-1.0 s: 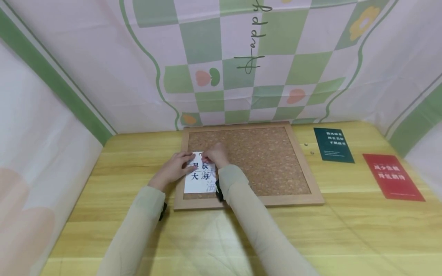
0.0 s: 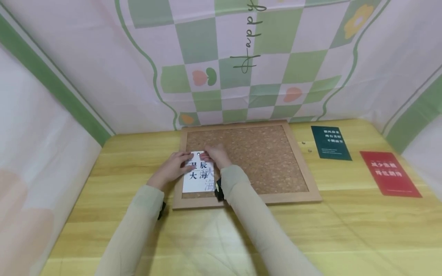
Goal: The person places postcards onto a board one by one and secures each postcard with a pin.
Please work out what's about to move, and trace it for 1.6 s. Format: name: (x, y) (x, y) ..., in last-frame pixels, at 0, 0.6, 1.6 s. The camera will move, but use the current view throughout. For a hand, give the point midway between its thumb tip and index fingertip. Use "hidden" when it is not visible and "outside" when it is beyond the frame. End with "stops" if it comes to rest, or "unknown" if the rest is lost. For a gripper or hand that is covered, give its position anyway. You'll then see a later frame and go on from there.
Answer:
right hand: (213, 151) (208, 150) (199, 149)

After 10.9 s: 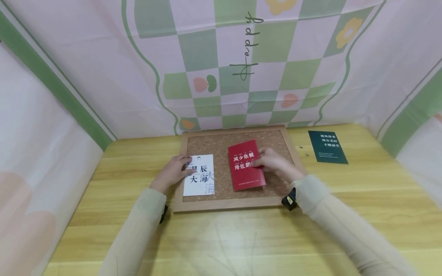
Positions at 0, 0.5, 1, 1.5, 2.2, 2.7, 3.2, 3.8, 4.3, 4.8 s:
red postcard: (246, 165) (238, 170) (236, 171) stops
right hand: (261, 162) (253, 168) stops

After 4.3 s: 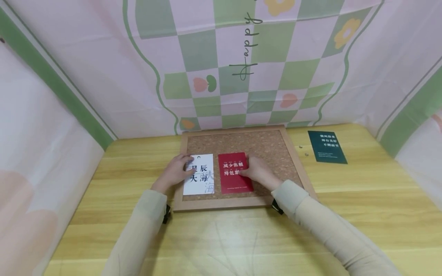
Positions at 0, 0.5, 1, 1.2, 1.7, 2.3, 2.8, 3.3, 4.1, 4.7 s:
left hand: (204, 164) (205, 162) (220, 160) (224, 160) (237, 169) (240, 173) stops
right hand: (252, 165) (252, 166) (253, 165) (253, 164) (262, 151) (284, 136) (306, 128) (318, 133) (315, 146) (314, 151)

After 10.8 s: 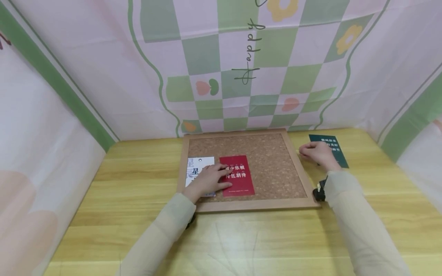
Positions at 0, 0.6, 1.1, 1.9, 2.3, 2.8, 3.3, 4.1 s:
small metal pin: (300, 151) (296, 150) (293, 149) (279, 147) (266, 147) (248, 151) (239, 154) (232, 158)
right hand: (309, 150) (305, 148) (301, 148) (288, 145) (275, 146) (259, 149) (250, 150) (241, 156)

